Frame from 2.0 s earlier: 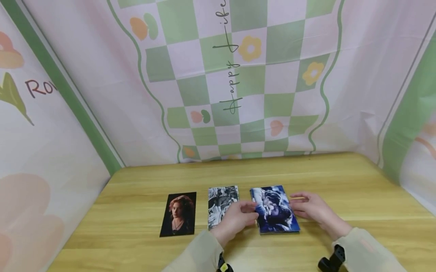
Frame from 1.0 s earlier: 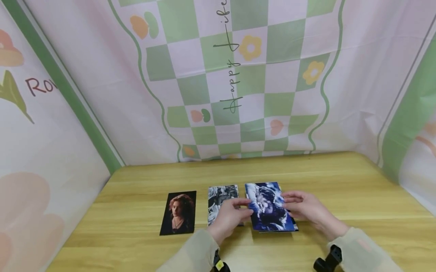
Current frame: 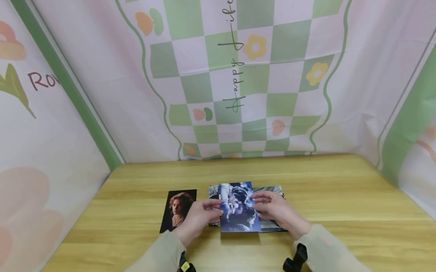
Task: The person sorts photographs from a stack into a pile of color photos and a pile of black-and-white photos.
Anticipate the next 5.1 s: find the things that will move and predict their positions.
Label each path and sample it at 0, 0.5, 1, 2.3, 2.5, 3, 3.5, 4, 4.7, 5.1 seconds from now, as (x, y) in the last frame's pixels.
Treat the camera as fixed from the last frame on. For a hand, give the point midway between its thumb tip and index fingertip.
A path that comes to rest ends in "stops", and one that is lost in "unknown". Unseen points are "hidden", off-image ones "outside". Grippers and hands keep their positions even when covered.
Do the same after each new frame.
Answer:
blue-toned color photo: (239, 206) (214, 205) (194, 207) (180, 210) stops
left hand: (232, 207) (207, 207) (188, 209) (177, 214) (177, 215) (176, 216) (177, 211) (188, 206) (214, 202) (232, 204)
right hand: (260, 202) (236, 200) (216, 203) (202, 208) (202, 208) (203, 209) (201, 205) (212, 198) (237, 201) (253, 199)

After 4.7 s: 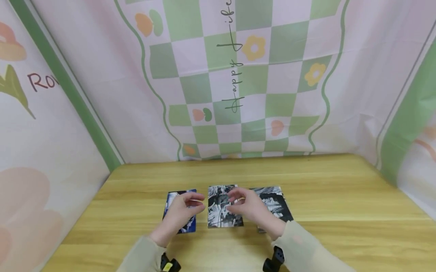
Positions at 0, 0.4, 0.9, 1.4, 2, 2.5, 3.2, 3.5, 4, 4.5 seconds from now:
left hand: (214, 202) (231, 204) (251, 207) (258, 209) (263, 211) (266, 213) (269, 214) (270, 214) (272, 213) (266, 205)
right hand: (236, 201) (252, 199) (274, 199) (288, 200) (292, 202) stops

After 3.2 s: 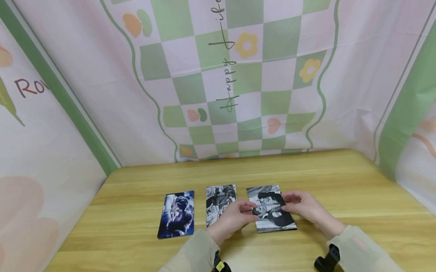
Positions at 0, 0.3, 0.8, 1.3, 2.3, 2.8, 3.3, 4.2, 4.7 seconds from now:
black-and-white photo of two people by blinds: (271, 208) (271, 208) (273, 206) (272, 204) (252, 210) (237, 210) (225, 206) (222, 206) (222, 207)
left hand: (268, 214) (268, 214) (270, 212) (264, 205) (244, 210) (230, 210) (219, 207) (218, 211) (218, 212)
right hand: (291, 202) (292, 203) (294, 200) (293, 200) (275, 206) (260, 206) (247, 201) (243, 203) (243, 206)

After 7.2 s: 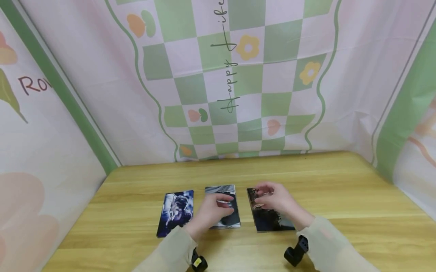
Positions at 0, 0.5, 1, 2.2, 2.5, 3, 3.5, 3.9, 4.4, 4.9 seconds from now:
left hand: (243, 206) (255, 208) (262, 211) (265, 214) stops
right hand: (264, 194) (281, 195) (292, 199) (292, 202) stops

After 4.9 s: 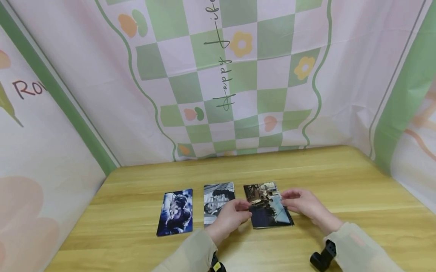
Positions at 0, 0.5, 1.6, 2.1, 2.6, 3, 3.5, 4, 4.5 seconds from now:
color photo of brown scene with blue sky: (266, 204) (265, 203) (253, 202) (240, 204) (227, 203) (212, 203) (191, 204) (179, 208) (176, 211)
left hand: (261, 210) (259, 210) (248, 204) (234, 206) (220, 206) (205, 206) (186, 209) (174, 213) (170, 217)
right hand: (291, 199) (290, 198) (270, 199) (260, 200) (249, 198) (234, 198) (214, 199) (200, 204) (198, 210)

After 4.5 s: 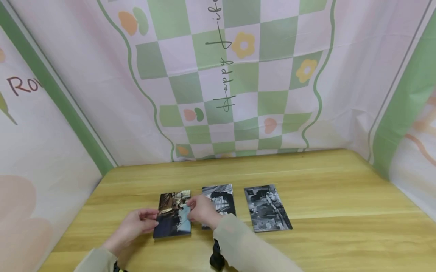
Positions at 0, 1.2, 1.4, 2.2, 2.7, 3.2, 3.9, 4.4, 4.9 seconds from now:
left hand: (167, 219) (167, 219) (166, 219) (181, 203) (213, 201) (237, 203) (254, 206) (262, 210) (264, 211)
right hand: (196, 212) (196, 210) (199, 207) (221, 196) (243, 195) (257, 195) (279, 195) (286, 197) (288, 200)

